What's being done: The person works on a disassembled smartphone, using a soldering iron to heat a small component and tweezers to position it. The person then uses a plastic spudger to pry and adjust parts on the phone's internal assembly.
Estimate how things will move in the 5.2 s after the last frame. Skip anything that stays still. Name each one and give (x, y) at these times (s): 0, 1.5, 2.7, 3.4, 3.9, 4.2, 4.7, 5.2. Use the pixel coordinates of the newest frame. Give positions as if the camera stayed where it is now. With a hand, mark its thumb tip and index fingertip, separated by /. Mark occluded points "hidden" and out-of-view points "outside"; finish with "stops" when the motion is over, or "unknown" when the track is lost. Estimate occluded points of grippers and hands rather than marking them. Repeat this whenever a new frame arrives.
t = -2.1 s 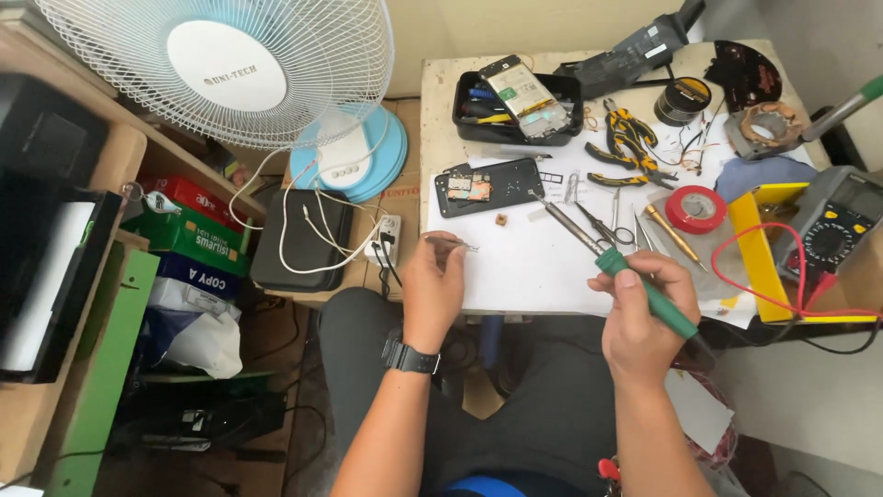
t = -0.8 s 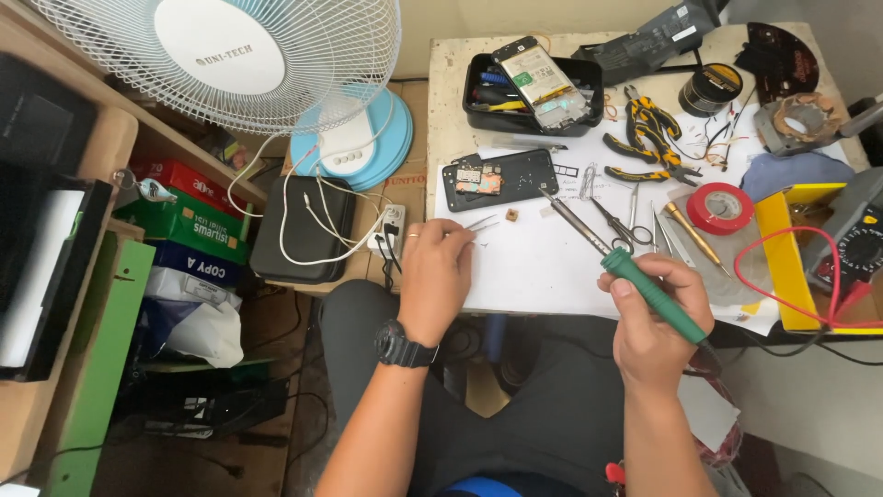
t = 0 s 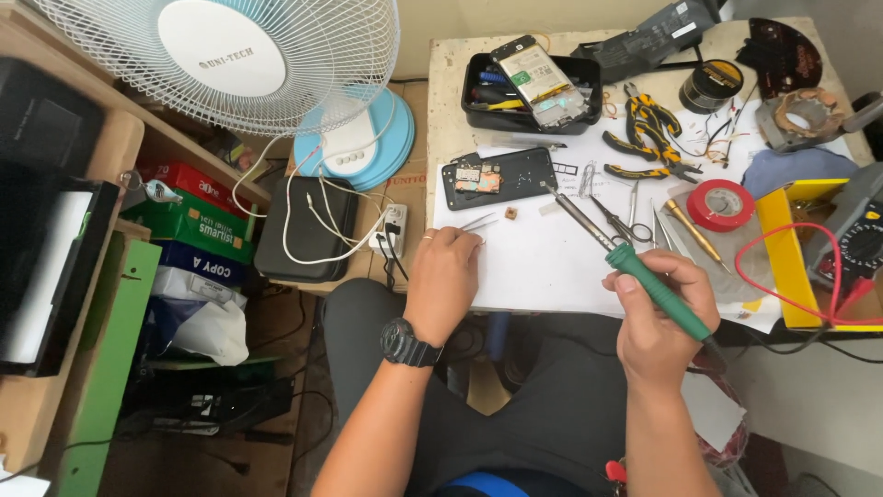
green-handled soldering iron: (625, 260) (624, 249) (607, 58) (606, 54) (634, 184) (600, 269) (570, 279) (653, 259)
opened smartphone with exposed battery: (538, 81) (538, 81) (538, 71) (544, 79) (548, 185) (526, 266) (507, 273) (502, 273)
left hand: (473, 249)/(478, 244) (527, 290)/(536, 292) (507, 263)/(507, 270) (496, 260)/(501, 263) (488, 244)/(496, 259) (487, 268)/(496, 274) (474, 264)/(482, 266) (474, 269)/(480, 273)
right hand: (629, 271)/(647, 263) (599, 285)/(611, 270) (533, 129)/(569, 85) (544, 118)/(567, 78) (551, 235)/(587, 210) (533, 308)/(565, 294) (496, 315)/(536, 295) (661, 276)/(675, 258)

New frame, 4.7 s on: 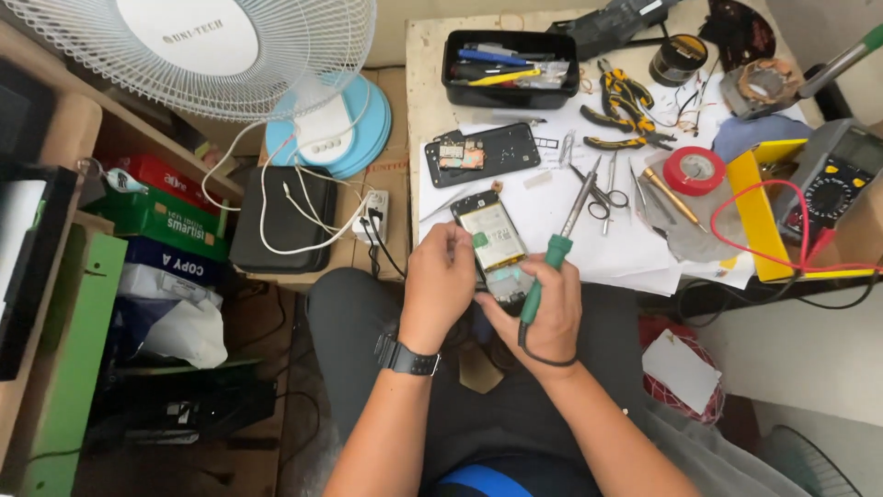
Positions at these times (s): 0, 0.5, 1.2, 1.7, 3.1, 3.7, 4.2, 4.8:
green-handled soldering iron: (557, 248) (636, 224) (651, 254) (652, 244) (630, 265) (626, 266) stops
opened smartphone with exposed battery: (495, 246) (490, 245) (502, 234) (525, 228) (516, 241) (519, 242) stops
left hand: (462, 239)/(470, 242) (462, 244)/(468, 248) (494, 288)/(502, 289) (520, 277)/(529, 281) (497, 227)/(504, 224) stops
right hand: (486, 291)/(526, 266) (644, 239)/(656, 222) (678, 245)/(668, 253) (664, 247)/(669, 238) (649, 254)/(645, 264) (646, 254)/(643, 264) (640, 250)/(634, 260) (638, 251)/(630, 262)

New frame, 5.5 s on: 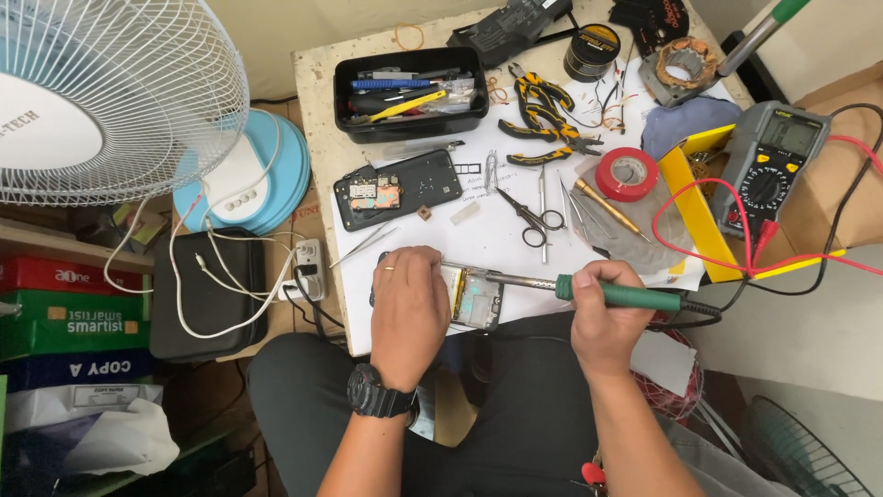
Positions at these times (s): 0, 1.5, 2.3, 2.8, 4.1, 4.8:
green-handled soldering iron: (567, 287) (573, 259) (582, 276) stops
metal tweezers: (364, 244) (364, 244) (364, 244) (364, 244) (358, 253) (427, 268)
left hand: (430, 271)/(436, 263) (427, 270)/(431, 267) (428, 269)/(431, 269) (429, 260)/(432, 253) (361, 259)/(359, 253) (436, 271)/(442, 263)
right hand: (582, 270)/(576, 279) (579, 263)/(590, 257) (604, 262)/(600, 274) stops

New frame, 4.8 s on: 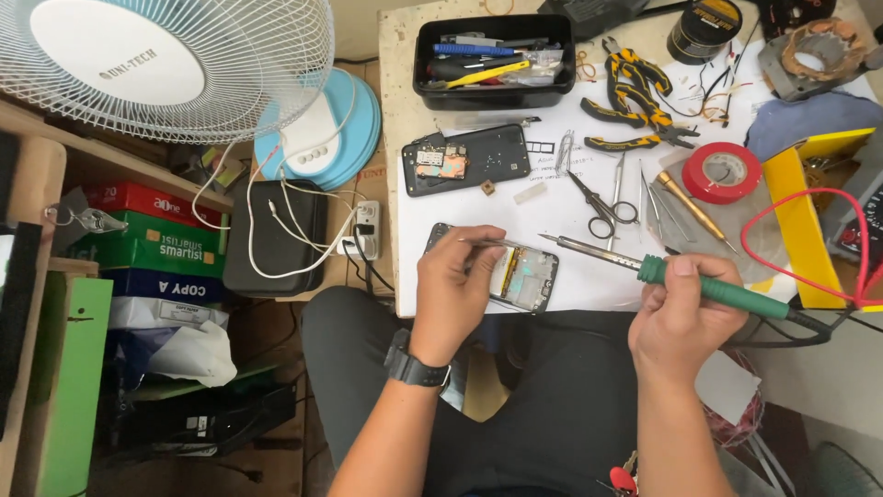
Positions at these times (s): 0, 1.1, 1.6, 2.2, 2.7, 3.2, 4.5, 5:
metal tweezers: (487, 243) (497, 253) (498, 252) (498, 252) (400, 246) (321, 261) (368, 247) (405, 236)
left hand: (496, 247)/(503, 240) (503, 257)/(509, 251) (502, 257)/(507, 251) (503, 255)/(510, 248) (420, 249)/(420, 244) (345, 265)/(352, 250) (386, 251)/(388, 253) (423, 241)/(425, 237)
right hand: (683, 260)/(678, 275) (676, 262)/(670, 273) (677, 262)/(670, 274) (676, 262)/(670, 273) (684, 260)/(680, 274) (690, 252)/(696, 262) (682, 255)/(687, 270) (679, 254)/(678, 267)

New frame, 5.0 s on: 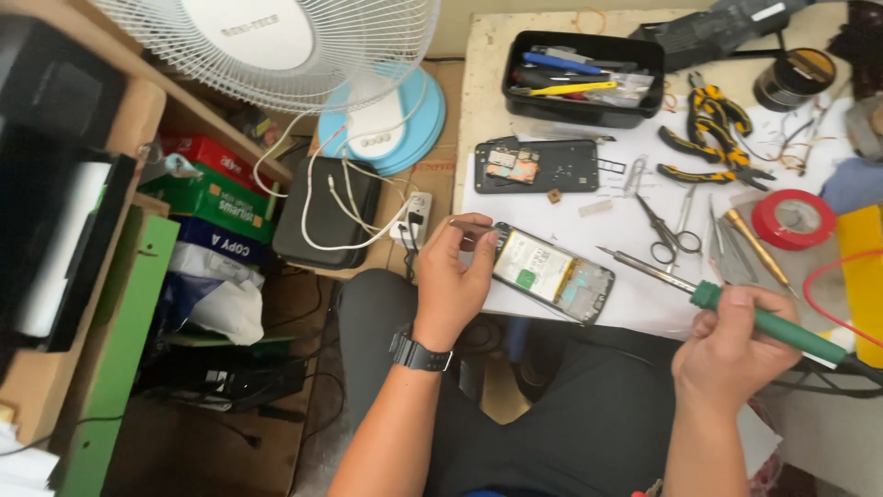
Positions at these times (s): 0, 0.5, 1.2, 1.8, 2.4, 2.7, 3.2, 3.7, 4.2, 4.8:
green-handled soldering iron: (708, 295) (702, 296) (701, 298) (700, 297) (747, 280) (709, 273) (706, 278) (691, 282) (673, 291) (671, 287)
metal tweezers: (475, 228) (527, 227) (528, 222) (529, 224) (543, 231) (570, 266) (578, 284) (552, 261) (551, 287) (558, 290)
left hand: (489, 235)/(490, 233) (536, 235)/(531, 240) (528, 231)/(529, 227) (529, 230)/(531, 227) (563, 239)/(558, 229) (595, 273)/(588, 262) (610, 287)/(601, 279) (568, 277)/(582, 301) (597, 320)/(571, 315) (602, 322)/(571, 319)
right hand: (738, 292)/(734, 304) (735, 292)/(726, 307) (735, 292)/(725, 306) (734, 293)/(725, 305) (745, 307)/(765, 279) (643, 311)/(699, 284) (649, 306)/(688, 288) (646, 314)/(671, 294) (637, 321)/(650, 310) (635, 322)/(647, 311)

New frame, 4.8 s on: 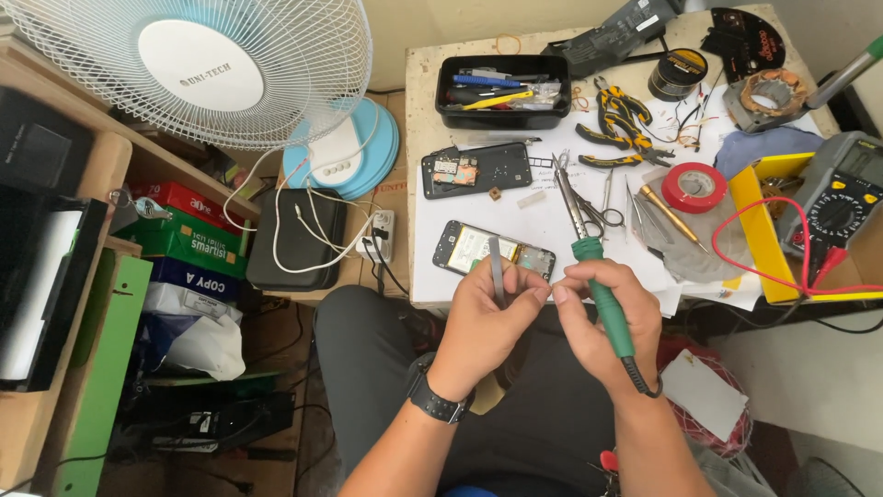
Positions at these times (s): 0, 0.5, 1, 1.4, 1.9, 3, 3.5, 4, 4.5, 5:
green-handled soldering iron: (588, 251) (584, 247) (566, 242) (557, 249) (542, 243) (555, 234) (535, 228) (535, 227) (554, 223) (563, 222)
metal tweezers: (497, 269) (493, 262) (448, 263) (431, 258) (439, 236) (506, 240) (491, 234) (462, 214) (469, 239) (460, 228)
opened smartphone with exposed battery: (493, 255) (493, 255) (491, 255) (479, 255) (474, 250) (495, 268) stops
left hand: (538, 292)/(511, 292) (531, 283)/(509, 285) (466, 281)/(457, 282) (454, 270)/(444, 274) (449, 241)/(469, 254) (478, 294)/(490, 256) (493, 300)/(487, 253) (469, 219)/(488, 217) (486, 244)/(484, 233) (471, 242)/(486, 251)
right hand: (565, 288)/(571, 275) (560, 276)/(565, 264) (550, 260)/(540, 254) (543, 274)/(533, 268) (533, 261)/(519, 256) (541, 256)/(530, 248) (532, 250)/(516, 247) (530, 252)/(516, 248) (540, 242)/(529, 238) (541, 242)/(538, 237)

